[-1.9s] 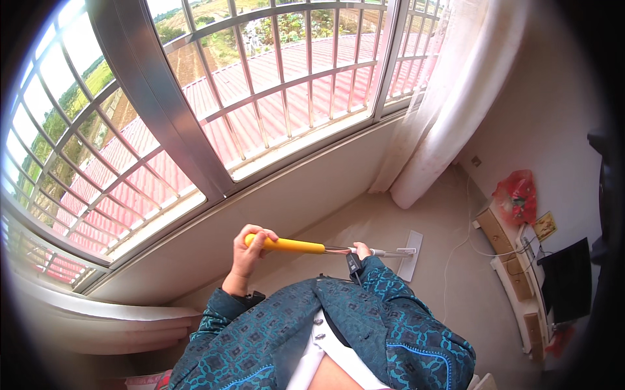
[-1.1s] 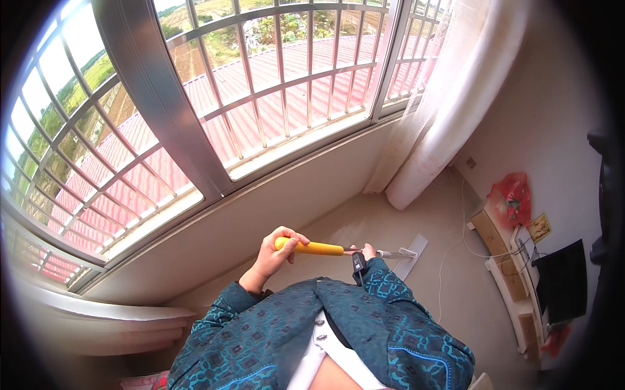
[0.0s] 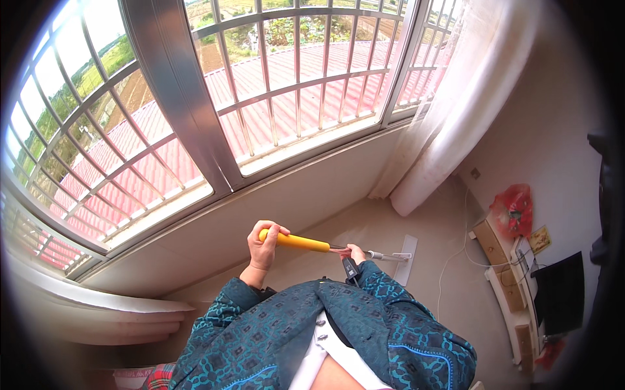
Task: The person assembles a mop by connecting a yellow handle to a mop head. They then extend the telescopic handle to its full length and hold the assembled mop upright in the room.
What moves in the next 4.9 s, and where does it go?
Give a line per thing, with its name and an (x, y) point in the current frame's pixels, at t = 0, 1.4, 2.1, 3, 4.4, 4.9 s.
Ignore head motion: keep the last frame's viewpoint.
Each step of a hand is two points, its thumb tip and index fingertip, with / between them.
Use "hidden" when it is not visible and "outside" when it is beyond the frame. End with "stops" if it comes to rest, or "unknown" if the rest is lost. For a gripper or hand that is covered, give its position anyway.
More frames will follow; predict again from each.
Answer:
flat mop with yellow handle: (347, 251) (313, 261) (366, 253) (341, 257) (381, 252) (323, 257)
left hand: (275, 226)/(277, 228) (169, 220)/(192, 259) (311, 235)/(304, 256) (229, 215)/(246, 253) (328, 238)/(331, 268) (191, 234)/(223, 270)
right hand: (348, 244)/(343, 248) (318, 251)/(313, 254) (366, 244)/(362, 246) (347, 247)/(336, 253) (376, 242)/(371, 245) (326, 247)/(320, 255)

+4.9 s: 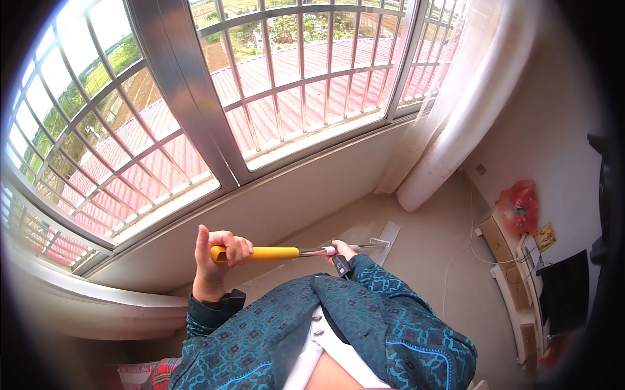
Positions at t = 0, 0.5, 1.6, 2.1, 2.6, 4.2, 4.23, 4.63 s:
flat mop with yellow handle: (328, 251) (310, 250) (376, 241) (313, 251) (306, 253) (332, 245) (328, 246) (305, 254)
left hand: (197, 225)/(228, 260) (168, 234)/(195, 263) (303, 215)/(313, 238) (180, 216)/(201, 234) (177, 218)/(191, 235) (216, 197)/(241, 213) (206, 198)/(231, 213) (176, 221)/(193, 224)
right hand: (332, 242)/(326, 249) (315, 242)/(312, 248) (364, 236)/(357, 242) (317, 244)/(316, 244) (291, 265)/(289, 256) (323, 253)/(325, 244) (319, 255)/(320, 245) (301, 266)/(300, 260)

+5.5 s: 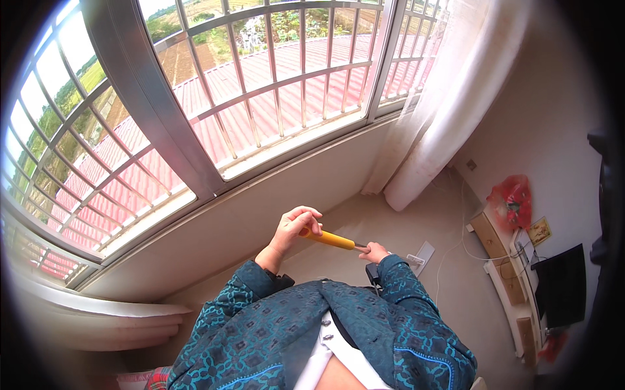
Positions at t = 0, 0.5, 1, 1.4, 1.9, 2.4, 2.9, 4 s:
flat mop with yellow handle: (371, 252) (346, 250) (263, 253) (255, 260) (306, 248) (343, 247) (276, 263) (359, 255)
left hand: (309, 213)/(319, 217) (267, 214)/(278, 224) (157, 241)/(175, 248) (140, 259)/(159, 261) (210, 224)/(226, 231) (275, 224)/(289, 237) (163, 234)/(189, 242) (305, 207)/(311, 218)
right hand: (359, 258)/(367, 253) (337, 253)/(342, 249) (266, 259)/(273, 253) (258, 269)/(265, 262) (304, 253)/(312, 247) (338, 250)/(348, 245) (282, 269)/(292, 261) (355, 263)/(362, 259)

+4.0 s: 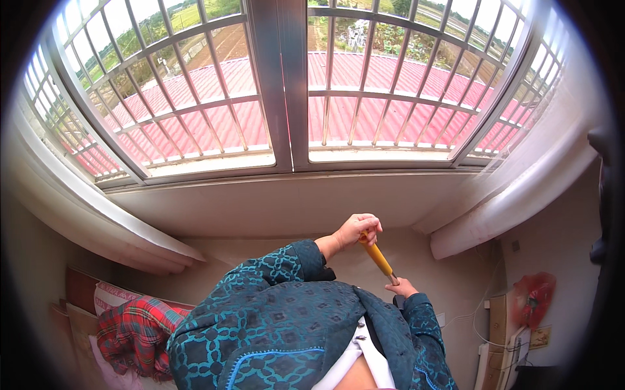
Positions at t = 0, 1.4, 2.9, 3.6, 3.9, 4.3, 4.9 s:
flat mop with yellow handle: (395, 283) (323, 249) (388, 273) (346, 264) (326, 249) (339, 253) (399, 281)
left hand: (378, 219)/(378, 232) (221, 196)/(234, 209) (357, 199)/(362, 227) (290, 177)/(305, 203) (236, 177)/(257, 199) (239, 174)/(257, 190) (368, 208)/(372, 219)
right hand: (384, 288)/(391, 287) (305, 256)/(314, 252) (363, 266)/(370, 265) (328, 259)/(332, 258) (302, 251)/(314, 248) (314, 255)/(327, 254) (375, 278)/(383, 279)

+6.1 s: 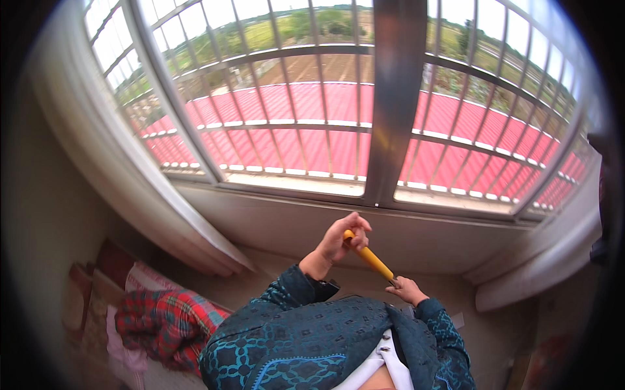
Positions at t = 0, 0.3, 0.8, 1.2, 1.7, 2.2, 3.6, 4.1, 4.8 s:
flat mop with yellow handle: (398, 286) (398, 288) (436, 309) (456, 336) (426, 313) (395, 281) (428, 313) (394, 287) (459, 336)
left hand: (352, 212)/(368, 230) (356, 217)/(363, 232) (418, 233)/(420, 246) (456, 274)/(453, 286) (414, 240)/(417, 264) (344, 208)/(355, 224) (417, 252)/(417, 274) (348, 206)/(353, 228) (459, 306)/(453, 318)
right hand: (386, 291)/(397, 289) (389, 294)/(400, 293) (416, 306)/(423, 306) (434, 327)/(440, 328) (414, 316)/(423, 317) (383, 288)/(393, 287) (413, 316)/(420, 316) (380, 294)/(388, 291) (441, 336)/(448, 337)

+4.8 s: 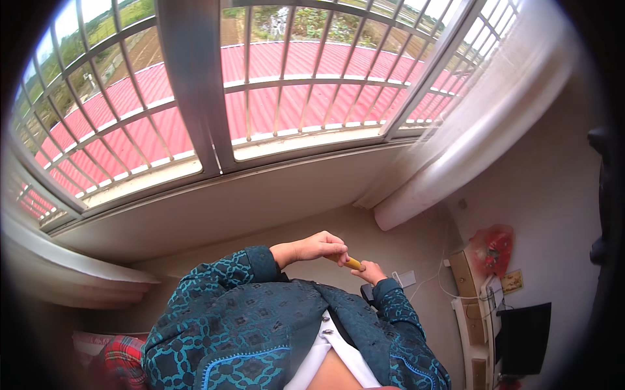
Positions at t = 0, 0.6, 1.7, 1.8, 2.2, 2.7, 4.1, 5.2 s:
flat mop with yellow handle: (367, 270) (331, 259) (320, 256) (337, 261) (353, 260) (315, 254) (368, 268) (305, 258)
left hand: (345, 248)/(345, 261) (307, 228)/(290, 247) (287, 232)/(293, 236) (310, 244)/(313, 246) (334, 240)/(335, 244) (277, 216)/(282, 227) (335, 236)/(327, 254) (177, 165)/(172, 204)
right hand: (351, 273)/(360, 270) (320, 262)/(325, 257) (317, 263)/(322, 257) (333, 267)/(337, 261) (344, 262)/(351, 258) (304, 255)/(311, 251) (361, 266)/(364, 262) (304, 246)/(300, 250)

